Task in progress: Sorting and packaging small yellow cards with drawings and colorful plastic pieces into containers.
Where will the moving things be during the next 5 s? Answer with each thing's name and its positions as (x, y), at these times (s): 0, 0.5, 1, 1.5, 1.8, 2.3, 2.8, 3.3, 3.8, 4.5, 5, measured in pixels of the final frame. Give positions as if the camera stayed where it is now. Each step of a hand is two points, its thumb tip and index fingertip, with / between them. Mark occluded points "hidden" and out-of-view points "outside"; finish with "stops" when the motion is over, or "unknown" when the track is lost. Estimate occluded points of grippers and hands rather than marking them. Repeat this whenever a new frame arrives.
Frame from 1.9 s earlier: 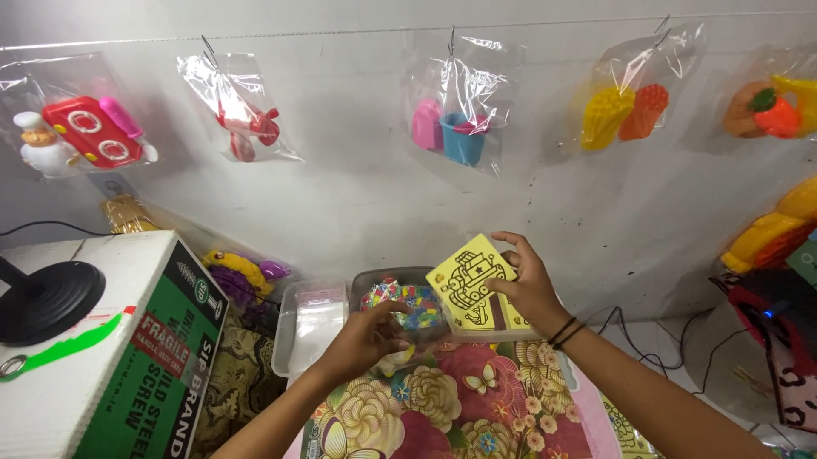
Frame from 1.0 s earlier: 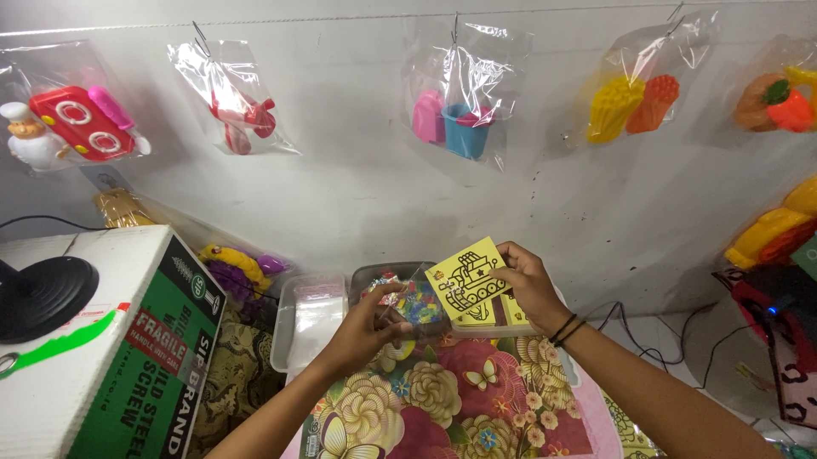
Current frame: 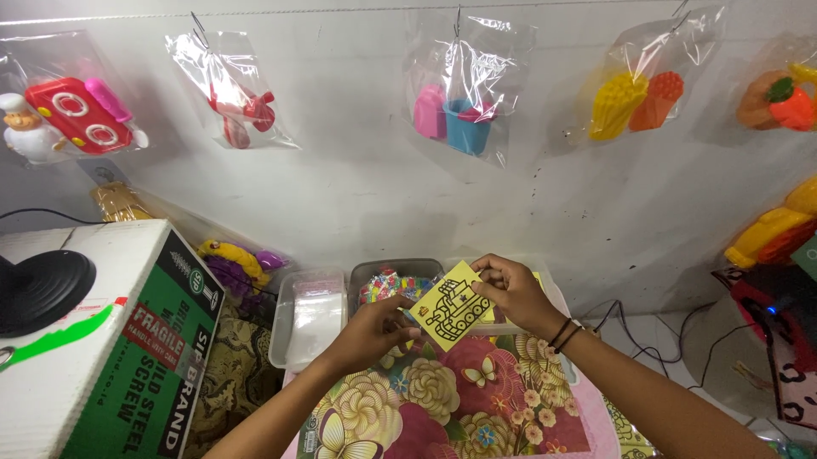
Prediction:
yellow card with tank drawing: (451, 306) (448, 307) (452, 309) (463, 294) (455, 300) (444, 307) (434, 320) (428, 330) stops
clear plastic sleeve: (416, 333) (414, 334) (417, 338) (421, 334) (421, 330) (431, 318) (433, 321) stops
left hand: (418, 334)/(423, 311) (421, 337)/(425, 317) (419, 340)/(426, 323) (412, 337)/(422, 322) (415, 332)/(424, 314) (423, 320)/(424, 313) (423, 318)/(418, 313) (420, 320)/(422, 308) (424, 322)/(427, 309) (427, 319)/(432, 306) (423, 333)/(426, 304)
right hand: (472, 285)/(469, 275) (471, 286)/(464, 274) (473, 287)/(470, 272) (483, 273)/(481, 259) (473, 278)/(471, 264) (466, 279)/(460, 278) (452, 297)/(445, 286) (453, 304)/(441, 296) (455, 306)/(442, 302) (446, 330)/(443, 308) (452, 320)/(448, 303)

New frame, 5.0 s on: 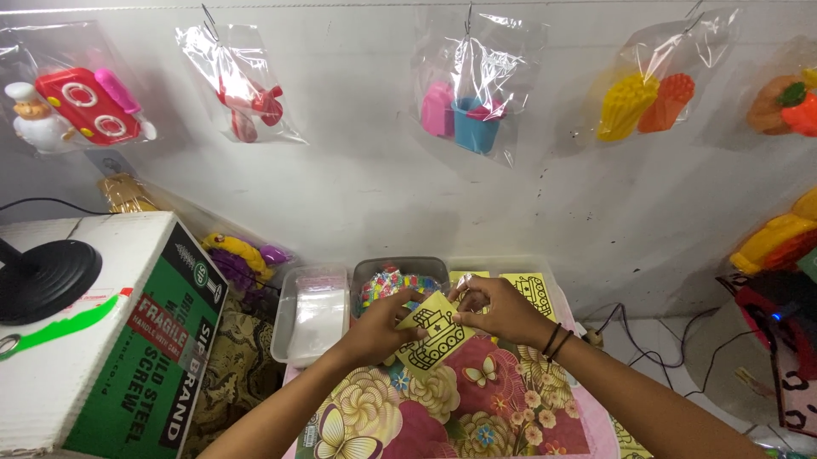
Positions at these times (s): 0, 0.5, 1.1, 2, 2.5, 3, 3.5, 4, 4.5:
yellow card with tank drawing: (430, 334) (430, 337) (432, 336) (405, 314) (365, 307) (363, 306) (370, 311) (375, 315) (385, 319)
clear plastic sleeve: (439, 324) (441, 321) (441, 320) (417, 300) (377, 293) (374, 293) (383, 296) (389, 299) (399, 301)
left hand: (426, 332)/(429, 303) (419, 335)/(426, 310) (421, 335)/(431, 305) (394, 311)/(398, 285) (355, 308)/(355, 279) (350, 306)/(353, 276) (354, 310)/(361, 282) (361, 313)/(365, 288) (371, 313)/(375, 289)
right hand: (455, 320)/(451, 302) (454, 304)/(446, 311) (459, 301)/(444, 301) (486, 265)/(473, 272) (427, 340)/(432, 321) (393, 351)/(402, 327) (391, 336)/(409, 321) (422, 314)/(429, 314) (421, 292)/(424, 287)

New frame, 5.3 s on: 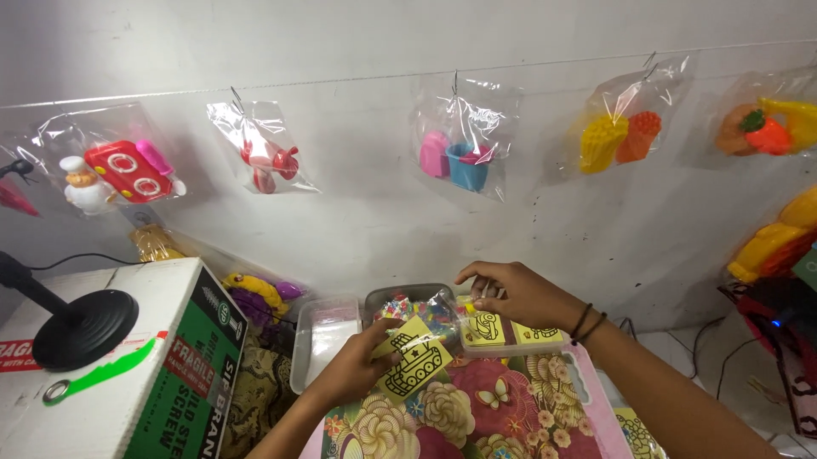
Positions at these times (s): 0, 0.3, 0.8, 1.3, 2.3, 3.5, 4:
yellow card with tank drawing: (412, 358) (424, 371) (434, 380) (438, 388) (438, 393) (455, 370) (460, 372)
clear plastic sleeve: (425, 339) (436, 352) (450, 364) (459, 371) (460, 379) (477, 364) (478, 365)
strip of colorful pieces: (471, 306) (466, 321) (460, 346) (460, 354) (450, 364) (443, 345) (441, 350)
left hand: (399, 354)/(403, 327) (411, 366)/(417, 333) (424, 375)/(426, 342) (431, 376)/(443, 356) (437, 374)/(434, 376) (440, 354)/(416, 376) (443, 362)/(412, 379)
right hand: (476, 305)/(457, 285) (476, 317)/(460, 293) (462, 337)/(456, 315) (456, 354)/(457, 334) (458, 370)/(453, 365) (460, 350)/(466, 350) (460, 349)/(459, 352)

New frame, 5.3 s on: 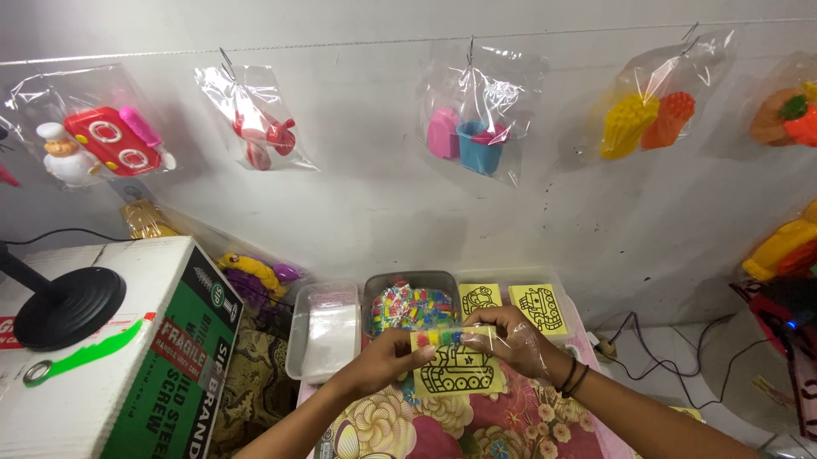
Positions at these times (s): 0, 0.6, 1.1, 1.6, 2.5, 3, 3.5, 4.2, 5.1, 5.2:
yellow card with tank drawing: (457, 363) (454, 360) (456, 360) (448, 365) (426, 328) (393, 304) (394, 317) (396, 317) (400, 311) (396, 309)
clear plastic sleeve: (477, 357) (474, 355) (475, 355) (468, 357) (446, 321) (409, 289) (410, 308) (410, 307) (414, 301) (412, 299)
strip of colorful pieces: (440, 339) (439, 338) (439, 335) (432, 341) (408, 311) (367, 292) (374, 304) (375, 304) (377, 296) (374, 293)
left hand: (436, 350)/(408, 367) (442, 347)/(442, 368) (445, 345)/(458, 348) (442, 348)/(449, 361) (411, 318)/(424, 331) (374, 298)/(394, 302) (380, 310)/(396, 327) (381, 311)/(398, 324) (386, 304)/(390, 328) (391, 297)/(392, 326)
right hand: (461, 338)/(461, 341) (458, 341)/(457, 340) (456, 340)/(465, 342) (452, 345)/(457, 344) (487, 300)/(467, 294) (459, 336)/(453, 333) (479, 378)/(473, 374) (444, 379)/(412, 357) (404, 362)/(389, 345) (405, 361)/(391, 345)

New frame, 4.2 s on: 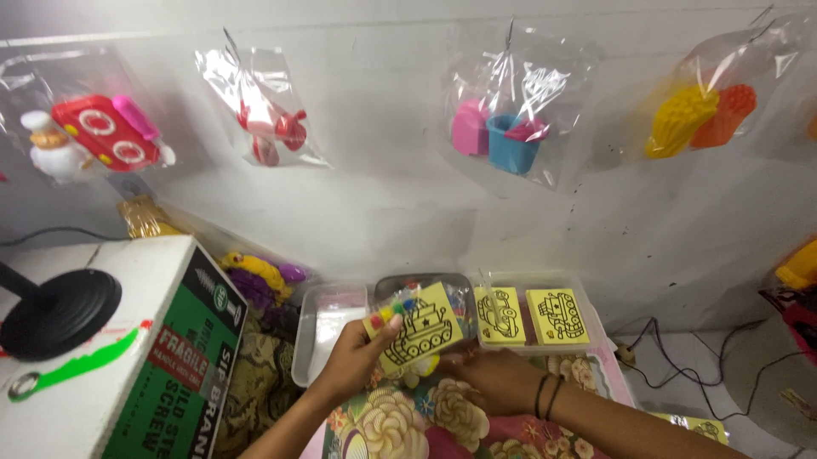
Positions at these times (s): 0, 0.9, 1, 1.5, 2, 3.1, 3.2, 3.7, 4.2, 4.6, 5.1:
yellow card with tank drawing: (416, 328) (421, 322) (418, 320) (419, 319) (437, 330) (440, 332) (440, 334) (435, 336) stops
clear plastic sleeve: (431, 317) (437, 312) (435, 310) (438, 307) (456, 319) (458, 323) (458, 325) (453, 327) stops
strip of colorful pieces: (393, 312) (397, 306) (394, 303) (395, 302) (417, 310) (420, 315) (418, 316) (416, 317) stops
left hand: (401, 321)/(417, 334) (407, 315)/(410, 340) (413, 308)/(413, 339) (404, 314)/(401, 343) (423, 326)/(418, 354) (430, 326)/(439, 345) (429, 325)/(404, 355) (424, 326)/(400, 355) (426, 326)/(410, 354) (425, 330)/(420, 357) (422, 329)/(431, 345)
right hand: (464, 394)/(429, 368) (419, 371)/(403, 352) (420, 371)/(405, 353) (431, 357)/(421, 349) (494, 387)/(496, 384) (508, 391)/(507, 391) (513, 398)/(513, 399) (478, 393)/(484, 389) (487, 396)/(492, 397) (495, 393)/(500, 398) (525, 309)/(517, 306)

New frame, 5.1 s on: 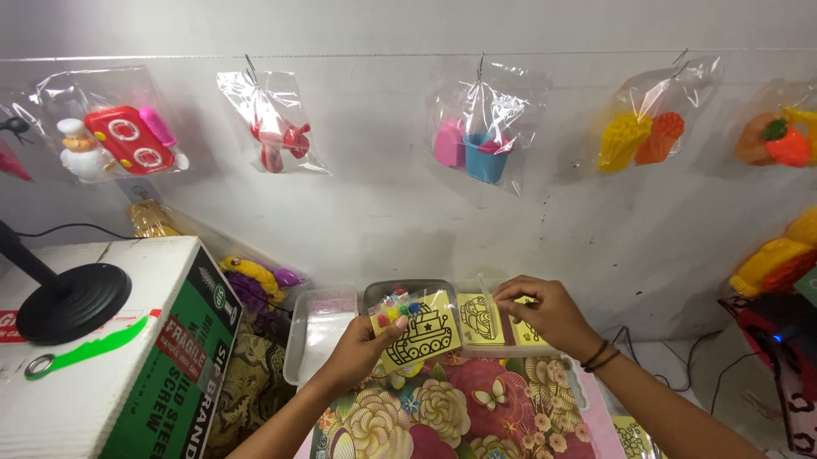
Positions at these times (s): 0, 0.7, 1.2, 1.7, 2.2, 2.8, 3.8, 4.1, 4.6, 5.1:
yellow card with tank drawing: (417, 331) (440, 352) (454, 349) (454, 344) (435, 339) (443, 344) (445, 348) (443, 353) (447, 357) (444, 350)
clear plastic sleeve: (435, 323) (458, 341) (474, 343) (474, 339) (456, 332) (463, 340) (469, 346) (467, 349) (471, 353) (467, 345)
strip of colorful pieces: (398, 314) (418, 332) (431, 329) (435, 326) (418, 321) (426, 324) (427, 328) (432, 331) stops
left hand: (406, 320)/(414, 337) (422, 337)/(433, 347) (430, 330)/(418, 348) (452, 339)/(450, 322) (431, 333)/(429, 325) (440, 338)/(432, 327) (444, 342)/(441, 332) (444, 346)/(445, 334) (449, 350)/(453, 334) (443, 343)/(446, 329)
right hand: (500, 305)/(493, 303) (485, 332)/(472, 326) (472, 345)/(462, 334) (468, 342)/(459, 331) (473, 326)/(469, 324) (471, 332)/(460, 334) (473, 333)/(450, 317) (475, 330)/(455, 332) (472, 335)/(448, 329) (474, 331)/(451, 319)

